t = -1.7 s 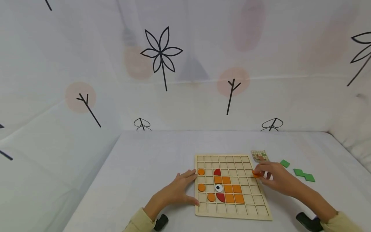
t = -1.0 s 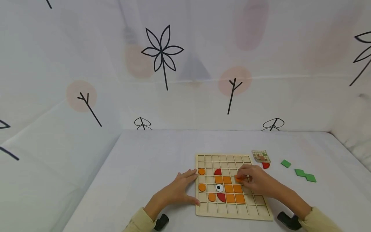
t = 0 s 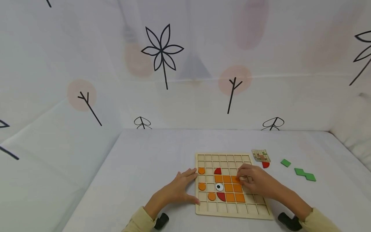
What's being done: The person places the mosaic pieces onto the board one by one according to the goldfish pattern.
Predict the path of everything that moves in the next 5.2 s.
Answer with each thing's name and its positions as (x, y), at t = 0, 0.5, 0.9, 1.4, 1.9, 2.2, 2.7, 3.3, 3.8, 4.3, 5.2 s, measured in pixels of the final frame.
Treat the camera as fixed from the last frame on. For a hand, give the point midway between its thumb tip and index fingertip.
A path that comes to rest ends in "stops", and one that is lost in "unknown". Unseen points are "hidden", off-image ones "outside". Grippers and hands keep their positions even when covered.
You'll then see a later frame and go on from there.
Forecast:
red quarter-circle tile: (265, 165) (265, 165) (265, 165) (265, 165) (265, 167) (266, 170) (263, 178) (253, 192) (248, 198) stops
right hand: (243, 182) (257, 174) (265, 169) (269, 167) (267, 171) (268, 175) (264, 183) (253, 198) (250, 202) (254, 196) (294, 177)

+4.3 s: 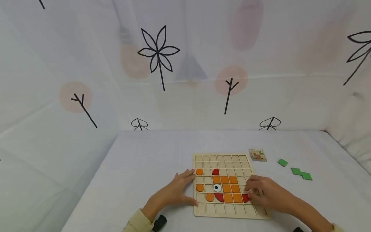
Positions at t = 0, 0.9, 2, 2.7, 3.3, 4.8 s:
green square tile: (297, 171) (297, 171) (283, 168) (257, 165) (239, 165) (237, 165)
right hand: (251, 196) (291, 176) (287, 171) (261, 166) (244, 166) (281, 164)

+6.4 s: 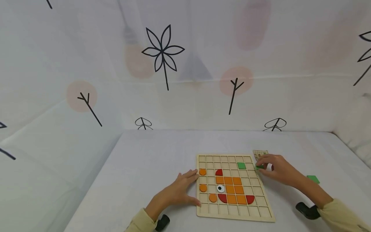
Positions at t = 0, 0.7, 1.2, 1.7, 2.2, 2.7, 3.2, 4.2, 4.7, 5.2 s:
green square tile: (259, 168) (247, 170) (243, 172) stops
green square tile: (313, 179) (313, 179) (313, 179) (313, 179) (313, 179) (313, 179) (313, 179) (290, 172) (270, 168) hidden
right hand: (264, 170) (250, 174) (246, 176) (251, 177) (276, 180) (300, 180) (315, 181) (297, 176) (275, 171) unknown

